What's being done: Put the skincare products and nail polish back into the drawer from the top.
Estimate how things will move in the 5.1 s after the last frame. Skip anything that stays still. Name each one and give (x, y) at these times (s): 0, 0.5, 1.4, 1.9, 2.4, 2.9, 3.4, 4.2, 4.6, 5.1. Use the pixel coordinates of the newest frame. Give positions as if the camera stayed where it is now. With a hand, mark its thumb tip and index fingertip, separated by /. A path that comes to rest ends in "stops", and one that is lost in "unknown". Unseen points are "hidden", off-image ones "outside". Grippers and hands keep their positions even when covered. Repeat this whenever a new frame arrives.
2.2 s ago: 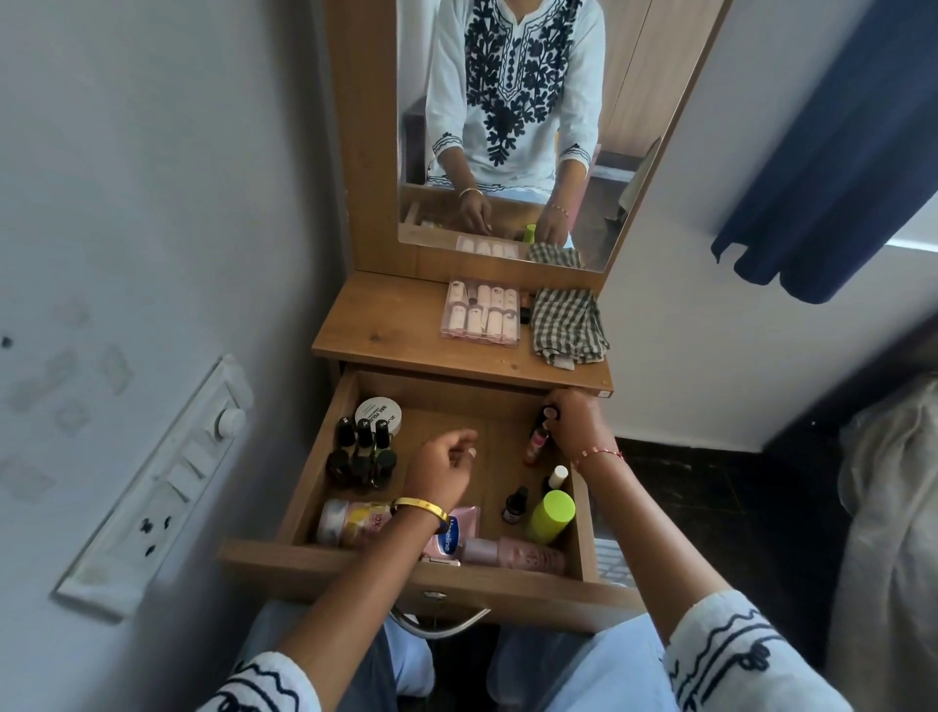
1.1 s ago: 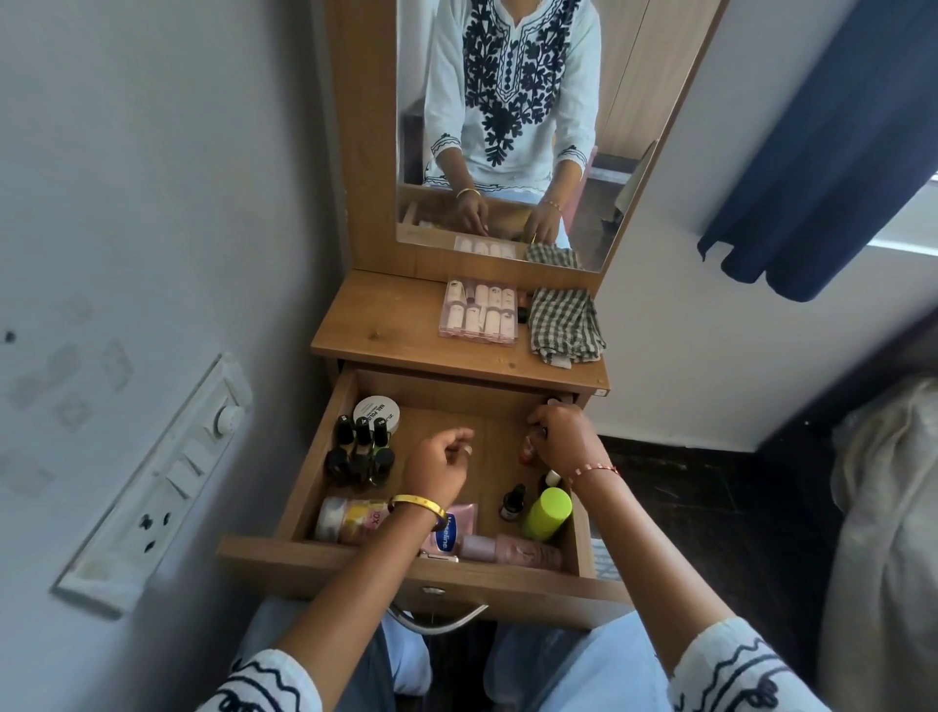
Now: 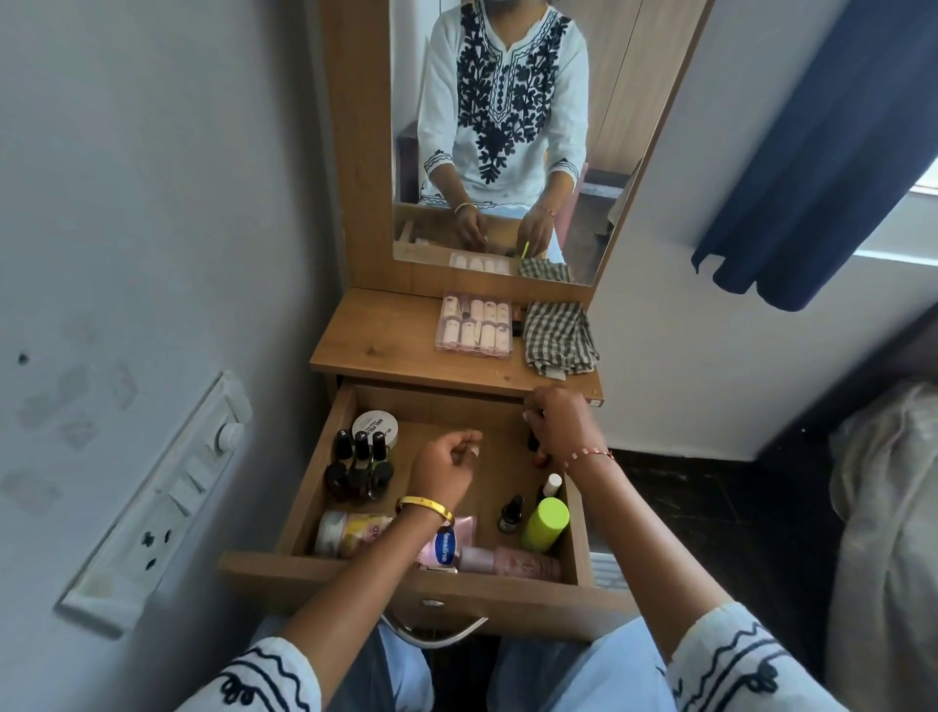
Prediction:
peach nail polish with black cap: (517, 319) (517, 319) (502, 317) (498, 313) (476, 432) (469, 463) (531, 433) (530, 443) stops
left hand: (473, 445)/(480, 433) (464, 357)/(468, 333) (441, 372)/(443, 336) (455, 391)/(456, 357) (446, 435)/(466, 435) (458, 457)/(467, 463) (448, 465)/(458, 463) (451, 468)/(463, 465) stops
right hand: (528, 409)/(527, 406) (519, 317)/(523, 324) (512, 313)/(512, 318) (502, 318)/(509, 330) (468, 440)/(471, 438) (483, 447)/(482, 439) (534, 433)/(520, 423) (538, 429)/(531, 424) (539, 431)/(532, 423) (547, 427)/(540, 426)

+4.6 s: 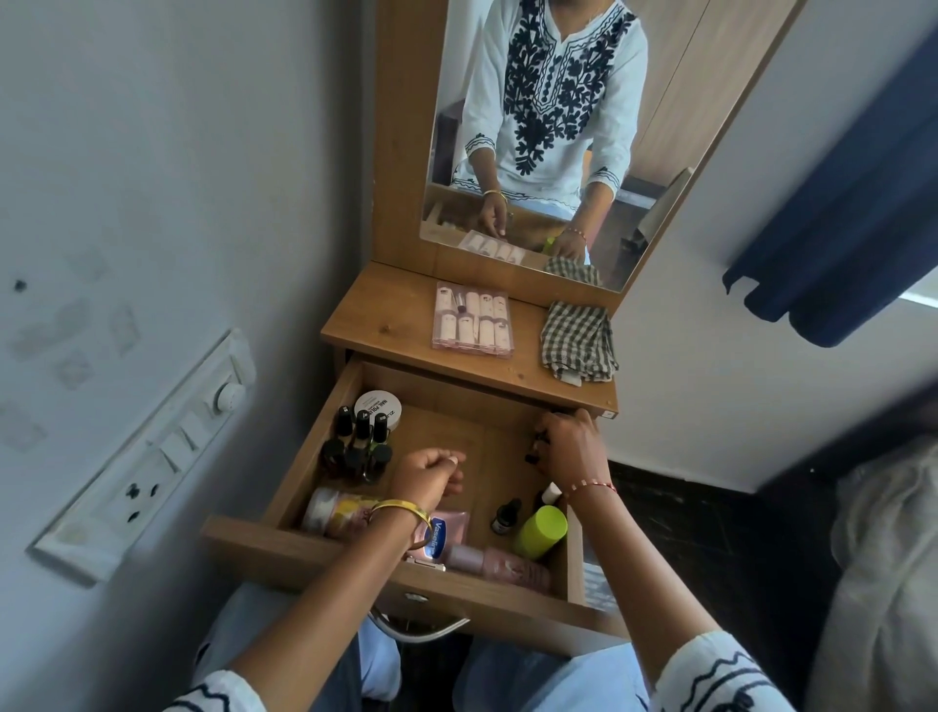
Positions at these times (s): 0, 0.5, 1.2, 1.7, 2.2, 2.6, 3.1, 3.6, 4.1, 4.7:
clear case of pink tubes: (472, 320) (472, 320) (472, 320) (472, 318) (471, 354) (469, 422) (467, 446) (464, 450) (459, 452) (464, 465)
left hand: (451, 460)/(464, 458) (451, 464)/(464, 461) (440, 369)/(454, 368) (436, 334)/(438, 312) (433, 376)/(430, 360) (418, 438)/(415, 413) (420, 448)/(419, 425) (422, 454)/(425, 431) (428, 465)/(428, 449) (434, 457)/(440, 434)
right hand: (547, 434)/(540, 424) (556, 431)/(548, 429) (513, 349)/(521, 339) (498, 331)/(502, 355) (500, 370)/(510, 375) (488, 448)/(506, 435) (486, 452)/(500, 454) (494, 460)/(497, 465) (486, 473)/(489, 469) (503, 442)/(496, 437)

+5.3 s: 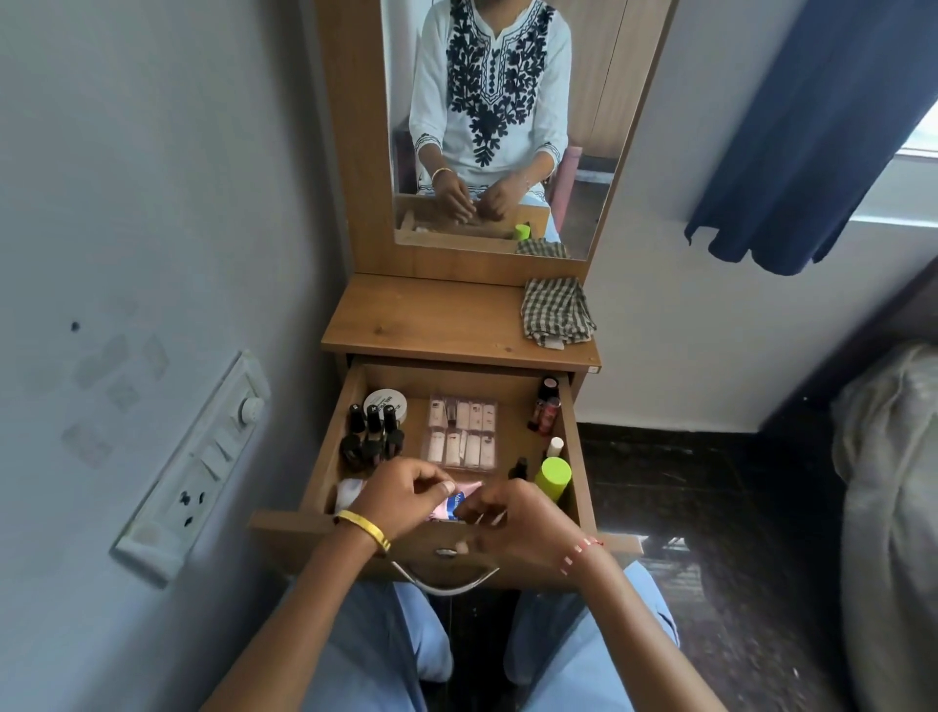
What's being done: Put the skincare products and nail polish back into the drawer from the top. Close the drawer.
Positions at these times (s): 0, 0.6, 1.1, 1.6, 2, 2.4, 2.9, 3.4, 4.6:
wooden drawer with metal handle: (446, 531) (449, 514) (451, 489) (450, 490) (451, 490) (454, 471) (458, 417) (459, 388) (461, 376)
left hand: (450, 481)/(456, 481) (447, 511)/(452, 486) (444, 479)/(446, 460) (391, 494)/(401, 488) (383, 486)/(399, 506) (388, 467)/(402, 491) (403, 405)/(416, 431) (411, 372)/(424, 393) (446, 399)/(443, 392)
right hand: (460, 542)/(453, 512) (465, 524)/(450, 497) (465, 498)/(462, 472) (496, 501)/(494, 532) (521, 506)/(510, 512) (535, 471)/(520, 486) (527, 410)/(519, 426) (521, 377)/(513, 393) (508, 385)/(533, 369)

